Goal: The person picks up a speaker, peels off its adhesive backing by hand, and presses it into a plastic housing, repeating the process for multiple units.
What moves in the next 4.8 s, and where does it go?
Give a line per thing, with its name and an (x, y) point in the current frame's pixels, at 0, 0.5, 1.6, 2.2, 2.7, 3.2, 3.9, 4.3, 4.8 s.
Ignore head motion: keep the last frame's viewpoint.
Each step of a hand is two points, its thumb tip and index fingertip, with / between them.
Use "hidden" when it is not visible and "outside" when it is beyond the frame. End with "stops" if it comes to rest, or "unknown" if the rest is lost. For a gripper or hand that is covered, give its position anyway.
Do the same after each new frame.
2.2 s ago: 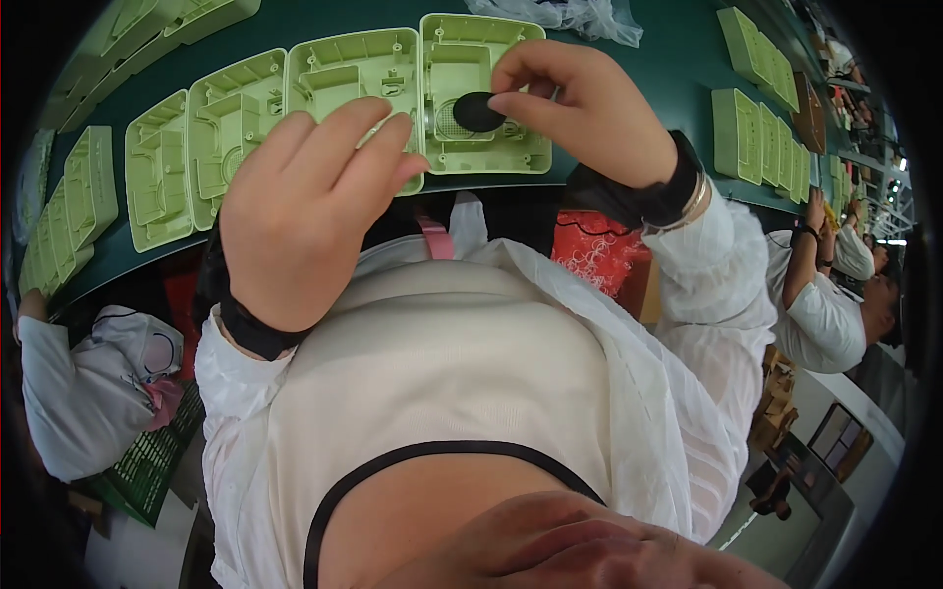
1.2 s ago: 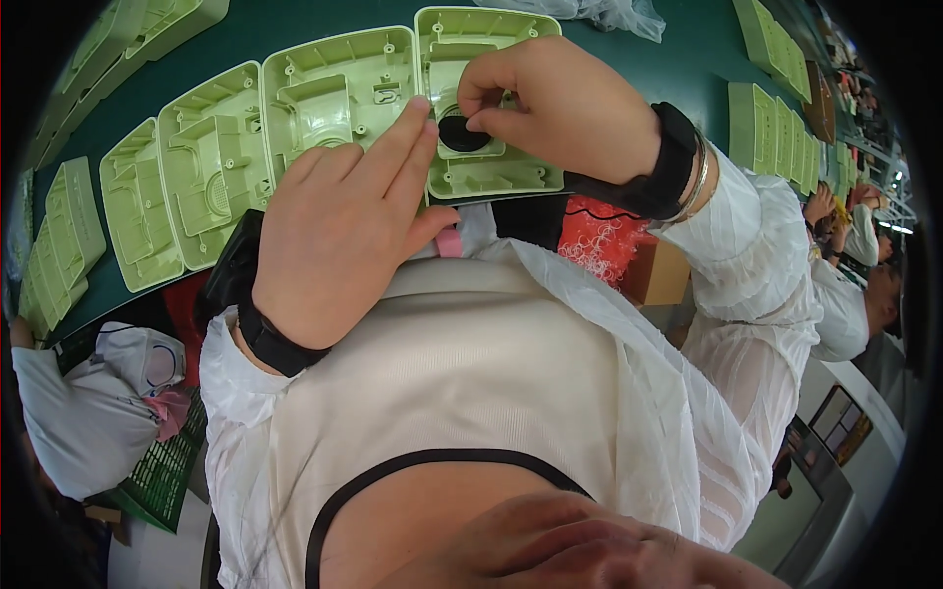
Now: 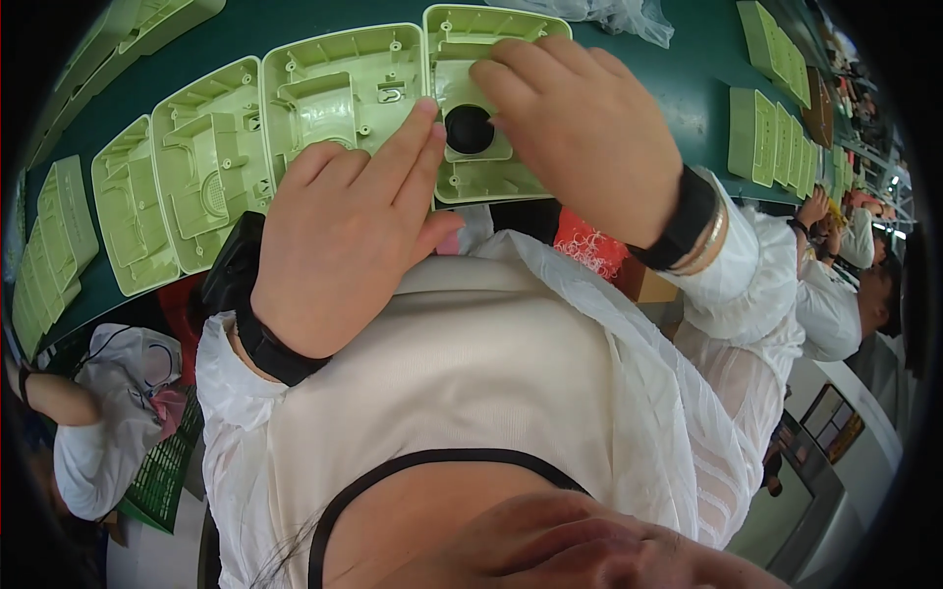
light green plastic housing: (498, 100) (502, 99) (498, 105) (537, 104) (720, 118) (673, 94) stops
light green plastic housing: (346, 109) (346, 109) (346, 109) (346, 109) (346, 109) (375, 114) (393, 108) (381, 130) (381, 130)
light green plastic housing: (211, 159) (211, 159) (211, 159) (211, 159) (211, 159) (238, 156) stops
round black speaker: (469, 128) (471, 130) (467, 130) (523, 135) hidden hidden hidden hidden hidden
round black speaker: hidden hidden hidden hidden hidden hidden (119, 310) (179, 308) (163, 289)
left hand: (431, 221)/(429, 132) (431, 229)/(431, 137) (428, 219)/(429, 137) (387, 207)/(378, 134) (115, 251)/(100, 245) (132, 247)/(129, 231) (65, 286)/(120, 259) (129, 261)/(166, 249) (143, 289)/(165, 264)
right hand: (513, 131)/(493, 90) (493, 212)/(484, 123) (490, 210)/(478, 134) (569, 194)/(539, 155) (721, 171)/(721, 143) (530, 165)/(530, 120) (364, 194)/(354, 148) (199, 296)/(155, 292) (186, 291)/(167, 293)

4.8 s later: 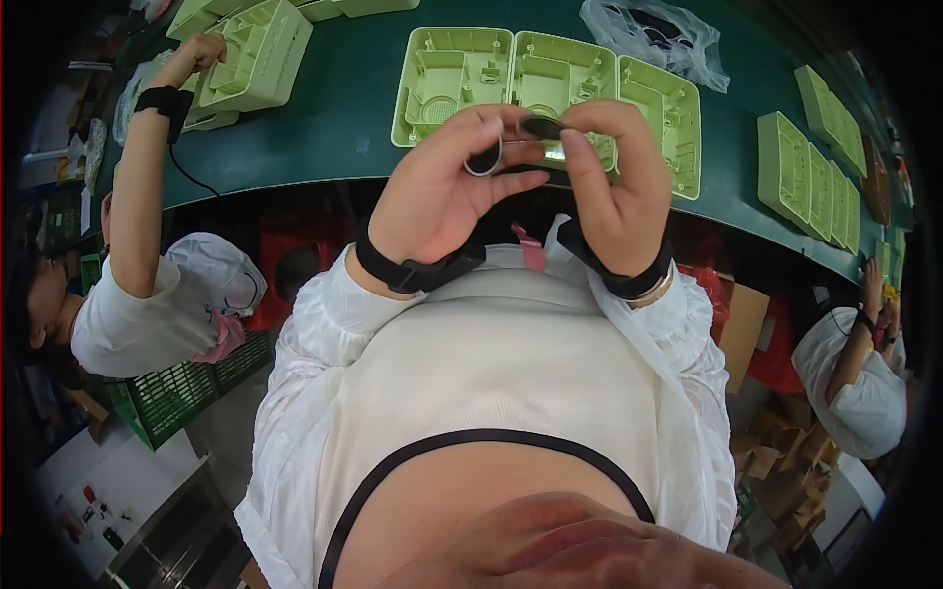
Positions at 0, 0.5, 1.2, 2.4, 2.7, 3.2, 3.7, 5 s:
round black speaker: (542, 128) (536, 135) (516, 138) (665, 236) (676, 221) (716, 157) (650, 152) (652, 153)
round black speaker: (483, 155) (466, 159) (463, 158) (606, 201) (595, 194) (575, 182) hidden hidden
left hand: (495, 124)/(532, 120) (515, 157)/(519, 156) (512, 163)/(509, 158) (628, 223)/(630, 225) (646, 204)/(646, 210) (625, 204)/(637, 174) (603, 187)/(626, 129) (623, 190)/(647, 131)
right hand: (561, 143)/(563, 129) (561, 150)/(564, 123) (547, 170)/(541, 153) (739, 283)/(752, 276) (680, 247)/(701, 239) (721, 182)/(726, 154) (670, 148)/(668, 140) (678, 162)/(674, 154)

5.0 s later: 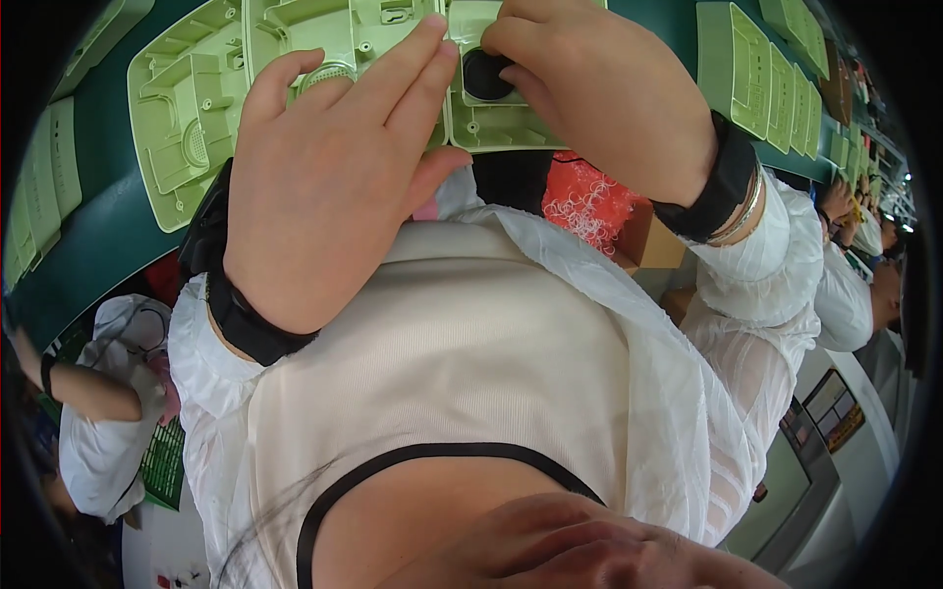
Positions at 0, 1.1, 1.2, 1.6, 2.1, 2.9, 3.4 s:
light green plastic housing: (523, 62) (559, 58) (557, 57) (561, 64) (544, 67) (555, 45) (701, 94)
round black speaker: (488, 74) (519, 62) (517, 61) (520, 68) (500, 75) (508, 75) (600, 149)
left hand: (439, 151)/(466, 47) (454, 153)/(482, 42) (452, 154)/(480, 44) (450, 172)/(479, 59) (435, 170)/(456, 63) (445, 161)/(461, 39) (246, 126)/(477, 27)
right hand: (537, 78)/(530, 65) (514, 145)/(522, 53) (515, 152)/(517, 51) (547, 165)/(530, 59) (549, 167)/(530, 91) (558, 148)/(516, 83) (477, 206)/(474, 104)

